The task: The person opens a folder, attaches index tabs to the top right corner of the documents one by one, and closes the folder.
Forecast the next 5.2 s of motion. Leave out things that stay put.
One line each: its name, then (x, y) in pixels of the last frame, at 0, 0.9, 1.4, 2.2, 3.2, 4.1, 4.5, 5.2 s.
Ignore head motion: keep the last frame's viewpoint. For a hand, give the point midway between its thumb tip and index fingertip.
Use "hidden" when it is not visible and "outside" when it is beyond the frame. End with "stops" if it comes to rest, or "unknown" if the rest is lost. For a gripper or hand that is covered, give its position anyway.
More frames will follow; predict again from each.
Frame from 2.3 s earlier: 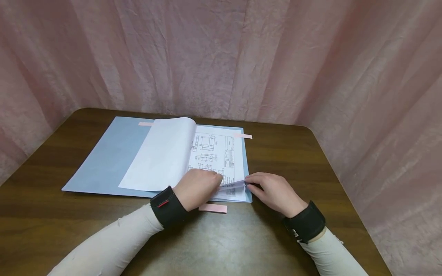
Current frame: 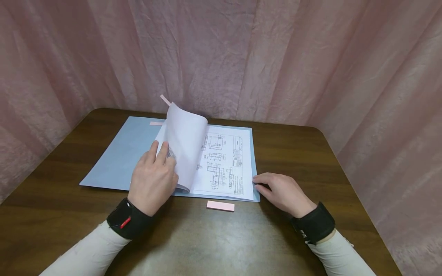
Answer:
white technical drawing sheet: (185, 144) (174, 147) (172, 152) stops
left hand: (167, 166) (180, 164) (208, 173) (203, 172) (221, 203) stops

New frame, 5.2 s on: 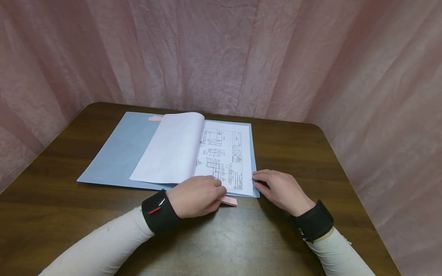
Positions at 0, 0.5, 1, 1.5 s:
pad of pink index tabs: (226, 200) (226, 194) (224, 172) (222, 166)
left hand: (220, 201) (221, 193) (217, 175) (215, 169)
right hand: (251, 183) (250, 179) (243, 165) (230, 165)

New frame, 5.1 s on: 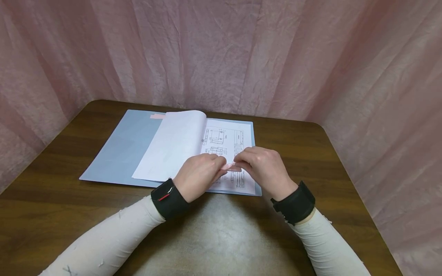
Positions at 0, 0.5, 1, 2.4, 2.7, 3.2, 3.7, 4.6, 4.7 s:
pad of pink index tabs: (228, 168) (228, 167) (228, 167) (229, 167) (230, 168) (231, 169) (230, 170) (231, 194) (229, 198)
single pink index tab: hidden hidden hidden hidden (230, 165) (231, 163) (231, 161) (235, 152) (235, 152)
left hand: (223, 171) (223, 171) (223, 171) (223, 170) (224, 172) (226, 173) (224, 173) (224, 195) (224, 198)
right hand: (232, 165) (232, 163) (231, 164) (229, 167) (232, 164) (232, 161) (234, 158) (240, 153) (240, 154)

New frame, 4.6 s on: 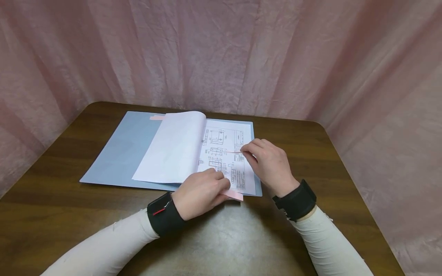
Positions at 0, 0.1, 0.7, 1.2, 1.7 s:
left hand: (225, 195) (225, 198) (221, 199) (218, 183) (212, 176)

